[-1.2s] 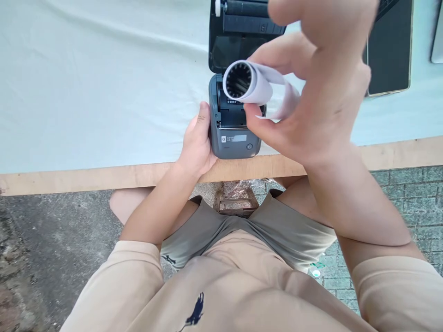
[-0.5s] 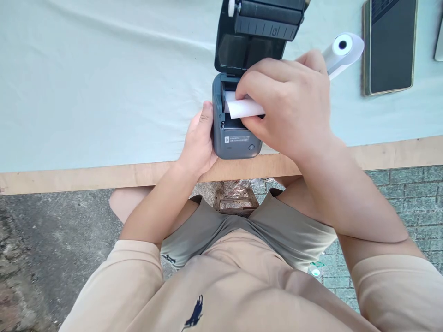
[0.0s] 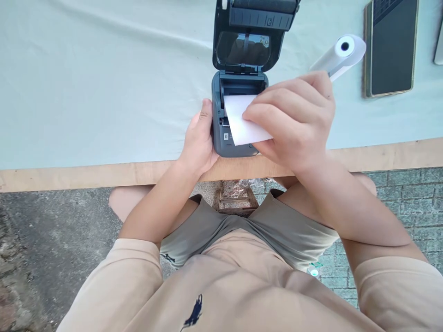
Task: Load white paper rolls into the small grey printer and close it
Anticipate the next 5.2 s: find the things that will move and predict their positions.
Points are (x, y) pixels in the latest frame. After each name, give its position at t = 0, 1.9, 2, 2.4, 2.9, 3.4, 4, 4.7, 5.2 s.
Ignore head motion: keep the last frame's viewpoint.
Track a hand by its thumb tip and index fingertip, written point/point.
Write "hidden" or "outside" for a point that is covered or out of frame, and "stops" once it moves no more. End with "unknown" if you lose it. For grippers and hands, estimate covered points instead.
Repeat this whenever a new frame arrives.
white paper roll with wide black core: (242, 111) (246, 115) (245, 115) (243, 140) (244, 141) stops
left hand: (205, 97)/(233, 103) (242, 134)/(234, 106) (241, 133)/(235, 106) (240, 136)/(232, 107) (229, 109)/(235, 101) (232, 114)/(238, 100) (231, 112)/(238, 102) (212, 94)/(236, 105) (213, 95)/(236, 106)
right hand: (254, 109)/(249, 120) (304, 58)/outside (291, 62)/outside (263, 122)/(255, 120) (256, 123)/(259, 73) (254, 118)/(263, 67) (237, 149)/(252, 82) stops

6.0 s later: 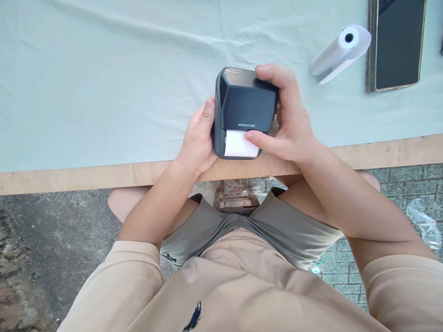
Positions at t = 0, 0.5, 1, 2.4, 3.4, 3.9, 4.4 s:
white paper roll with wide black core: (240, 143) (250, 112) (246, 110) (344, 50) (308, 50) (293, 50) (293, 55)
left hand: (208, 92)/(233, 101) (211, 94)/(234, 102) (210, 94)/(233, 97) (207, 90)/(237, 90) (206, 92)/(235, 96) stops

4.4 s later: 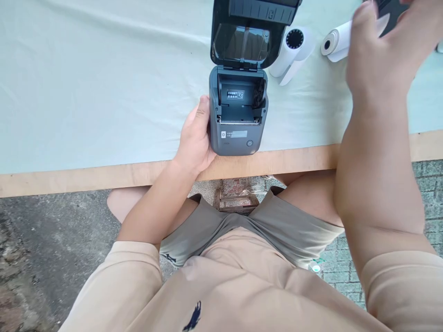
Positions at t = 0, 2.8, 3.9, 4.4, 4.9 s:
small grey label printer: (238, 111) (237, 115) (238, 110) (237, 107) (251, 116)
white paper roll with narrow core: (341, 41) (244, 102) (240, 109) (239, 104) (250, 121)
left hand: (203, 91)/(231, 93) (206, 92)/(230, 98) (203, 92)/(228, 99) (235, 122)/(227, 97) (241, 143)/(239, 104)

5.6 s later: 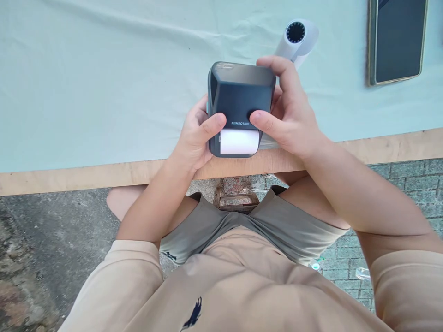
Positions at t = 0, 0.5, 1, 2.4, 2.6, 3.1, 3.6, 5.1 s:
white paper roll with narrow core: (239, 141) (241, 140) (238, 135) (235, 138) (236, 140) (243, 106) (242, 105) (378, 16)
left hand: (225, 106)/(231, 95) (228, 105)/(235, 98) (222, 94)/(232, 95) (200, 88)/(230, 92) (202, 87)/(232, 95) (204, 89)/(230, 101) (203, 91)/(229, 98) (199, 88)/(229, 98)
right hand: (251, 120)/(252, 66) (245, 116)/(259, 55) (226, 147)/(244, 68) (246, 132)/(247, 68) (251, 130)/(244, 62) (320, 5)/(278, 9) (249, 60)/(247, 73) (385, 26)/(326, 46)

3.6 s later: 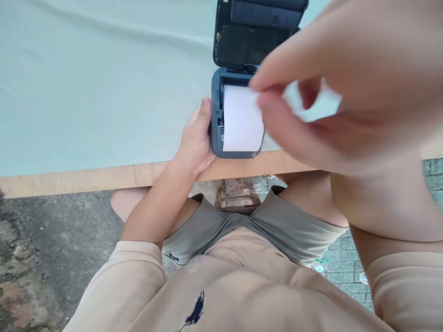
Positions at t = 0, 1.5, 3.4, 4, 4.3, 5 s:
white paper roll with narrow core: (242, 108) (372, 21) (318, 60) stops
right hand: (248, 66)/(246, 77) (381, 29)/(324, 49) (313, 41)/(324, 5) (286, 64)/(295, 20) (270, 74)/(269, 42) unknown

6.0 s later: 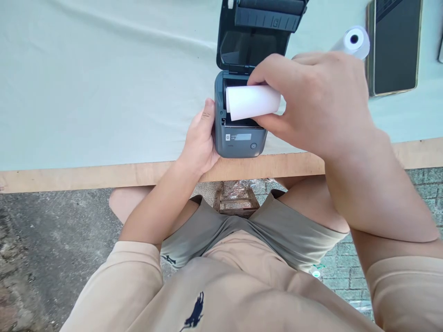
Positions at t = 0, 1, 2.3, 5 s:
white paper roll with wide black core: (252, 101) (242, 113) (247, 114) (244, 140)
left hand: (208, 95)/(232, 102) (207, 95)/(231, 102) (245, 133)/(233, 99) (227, 107)/(236, 104)
right hand: (261, 105)/(258, 94) (246, 136)/(251, 143) (270, 105)/(253, 86) (277, 102)/(270, 57)

